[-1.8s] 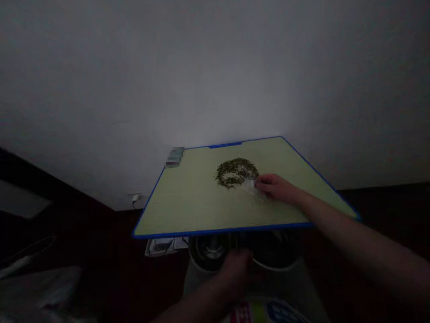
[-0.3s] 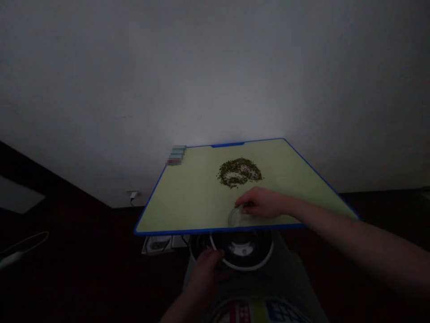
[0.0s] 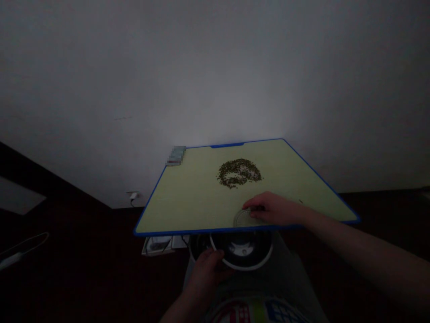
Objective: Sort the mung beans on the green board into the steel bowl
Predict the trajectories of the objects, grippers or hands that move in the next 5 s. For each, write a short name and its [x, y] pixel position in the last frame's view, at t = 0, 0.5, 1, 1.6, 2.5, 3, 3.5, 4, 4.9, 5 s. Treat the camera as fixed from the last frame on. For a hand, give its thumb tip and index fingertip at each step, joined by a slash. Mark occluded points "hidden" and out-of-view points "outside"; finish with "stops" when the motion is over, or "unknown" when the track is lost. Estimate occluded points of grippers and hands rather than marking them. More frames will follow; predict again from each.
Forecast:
clear plastic protractor: [246, 219] [246, 190] [243, 185] [235, 201] [246, 189] [247, 187] [253, 184] [252, 186] [248, 177] [248, 177]
right hand: [253, 215]/[242, 211] [253, 191]/[247, 186] [247, 185]/[241, 181] [242, 197]/[233, 194] [254, 190]/[248, 185] [256, 187]/[250, 183] [259, 184]/[254, 180] [255, 186]/[250, 181] [256, 181]/[250, 177] [256, 180]/[250, 176]

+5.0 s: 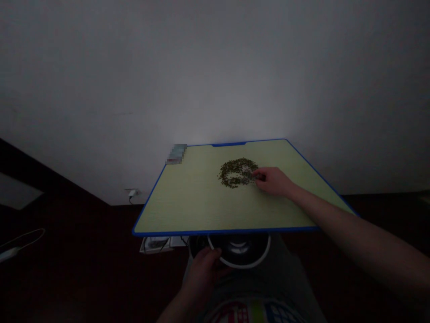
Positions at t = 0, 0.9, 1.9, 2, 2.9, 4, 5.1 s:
clear plastic protractor: [250, 177] [249, 179] [249, 179] [248, 178] [247, 180] [245, 209] [246, 220]
right hand: [258, 181]/[252, 177] [259, 180]/[252, 177] [256, 180]/[250, 176] [255, 179]/[249, 176] [254, 180]/[247, 177] [249, 204]/[240, 202] [253, 216]/[244, 212]

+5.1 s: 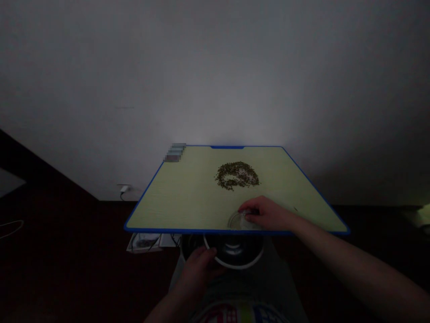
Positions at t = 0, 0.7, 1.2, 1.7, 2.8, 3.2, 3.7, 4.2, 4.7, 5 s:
clear plastic protractor: [240, 222] [250, 226] [254, 193] [248, 189] [247, 188] [244, 184] [243, 186] stops
steel bowl: [233, 246] [239, 247] [252, 246] [261, 245] stops
steel bowl: [193, 245] [193, 245] [193, 245] [193, 245] [193, 245] [206, 250] [206, 249] [210, 250] stops
right hand: [247, 218]/[238, 214] [259, 223]/[249, 219] [261, 195]/[256, 190] [253, 190]/[248, 184] [249, 186]/[245, 180] [249, 186]/[244, 182] [249, 188]/[244, 183] stops

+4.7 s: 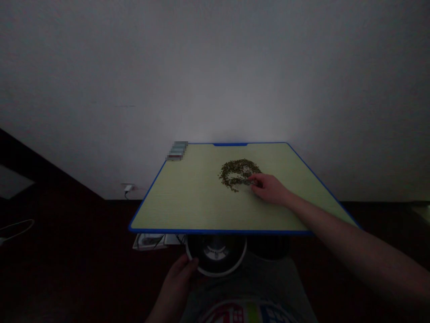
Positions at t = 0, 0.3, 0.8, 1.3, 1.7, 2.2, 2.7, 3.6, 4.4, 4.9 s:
clear plastic protractor: [247, 186] [247, 187] [246, 187] [246, 187] [246, 184] [245, 182] [243, 183] [238, 188] [226, 199] [235, 198]
small bunch of mung beans: hidden hidden hidden hidden hidden hidden hidden [232, 193] [225, 207] [224, 209]
right hand: [253, 187]/[247, 182] [252, 187]/[246, 182] [251, 187]/[245, 182] [250, 187]/[245, 181] [252, 185]/[247, 180] [250, 184]/[246, 179] [249, 185]/[244, 180] [243, 186]/[238, 182] [232, 197]/[226, 193] [243, 197]/[238, 192]

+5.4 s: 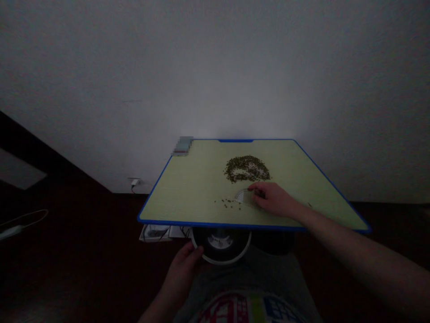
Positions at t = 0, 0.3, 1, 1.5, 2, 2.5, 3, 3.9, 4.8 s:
clear plastic protractor: [245, 196] [244, 197] [243, 188] [238, 187] [225, 198] [225, 211] [227, 214] [229, 218] [249, 191]
small bunch of mung beans: [229, 204] [229, 204] [229, 204] [229, 204] [228, 206] [225, 219] [231, 223] hidden hidden
right hand: [255, 196]/[248, 192] [254, 197]/[247, 194] [250, 188]/[245, 183] [245, 187]/[239, 181] [232, 195]/[225, 191] [230, 205]/[220, 202] [232, 209]/[223, 206] [238, 217]/[229, 212] [257, 192]/[251, 186]

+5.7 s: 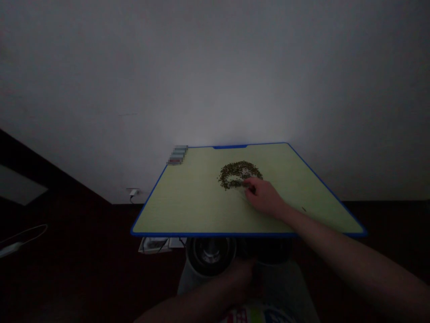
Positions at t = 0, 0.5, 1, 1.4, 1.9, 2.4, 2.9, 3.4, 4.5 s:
steel bowl: [269, 247] [269, 248] [260, 255] [238, 255] [226, 249] [226, 247] [224, 246] stops
left hand: [258, 252]/[264, 259] [257, 255]/[259, 250] [243, 262]/[246, 257] [223, 260]/[226, 257] [214, 257]/[215, 255] [214, 254]/[216, 251] stops

